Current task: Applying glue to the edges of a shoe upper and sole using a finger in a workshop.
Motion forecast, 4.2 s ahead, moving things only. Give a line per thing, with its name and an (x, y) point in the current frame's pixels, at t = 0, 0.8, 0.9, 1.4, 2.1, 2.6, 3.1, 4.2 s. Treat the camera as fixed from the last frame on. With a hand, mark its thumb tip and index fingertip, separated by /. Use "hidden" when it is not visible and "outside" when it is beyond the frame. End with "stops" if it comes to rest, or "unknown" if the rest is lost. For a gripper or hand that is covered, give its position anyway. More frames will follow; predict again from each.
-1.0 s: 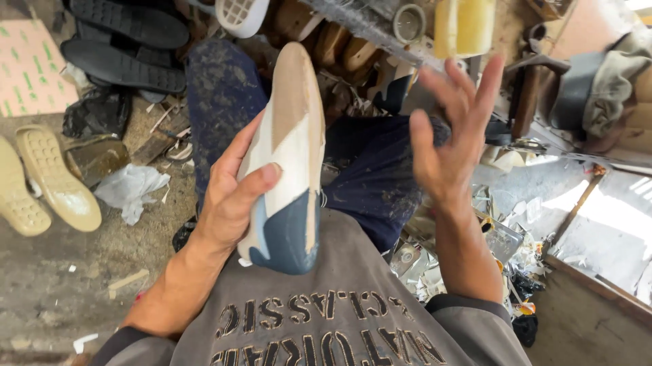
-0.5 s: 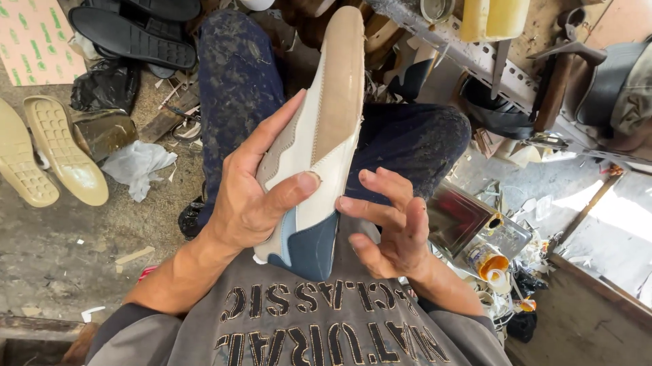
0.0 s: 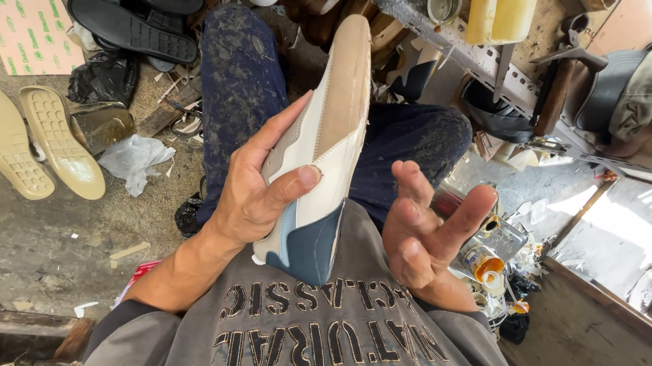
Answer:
beige, white and blue shoe upper: (319, 158) (323, 189) (323, 188) (314, 143) (314, 135) (370, 210) (382, 234) (364, 226)
left hand: (312, 173)/(308, 98) (315, 182)/(331, 119) (314, 180)/(330, 119) (291, 152)/(295, 98) (298, 143)/(289, 76) (360, 238)/(348, 140) (372, 270)/(365, 172) (363, 247)/(351, 158)
right hand: (406, 244)/(479, 196) (378, 204)/(419, 180) (379, 204)/(408, 173) (429, 39)/outside (455, 61)/(512, 18) (385, 286)/(448, 284) (410, 308)/(463, 333) (413, 327)/(401, 321)

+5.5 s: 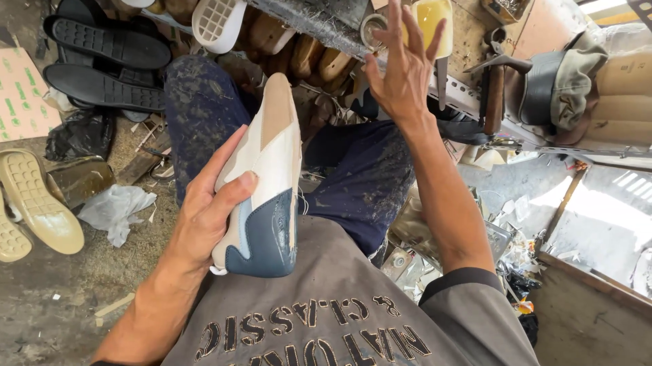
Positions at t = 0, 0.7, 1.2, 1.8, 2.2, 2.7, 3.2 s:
beige, white and blue shoe upper: (265, 178) (296, 205) (302, 220) (302, 224) (303, 234) (300, 234) (296, 227)
left hand: (250, 177)/(244, 130) (286, 191)/(288, 148) (295, 202)/(300, 165) (297, 210)/(300, 167) (301, 225)/(299, 169) (303, 243)/(292, 168) (298, 243)/(284, 164)
right hand: (366, 53)/(398, 8) (353, 298)/(367, 273) (367, 318)/(397, 336) (369, 322)/(390, 330) (374, 321)/(391, 314) (374, 326)/(391, 322) (365, 326)/(378, 322)

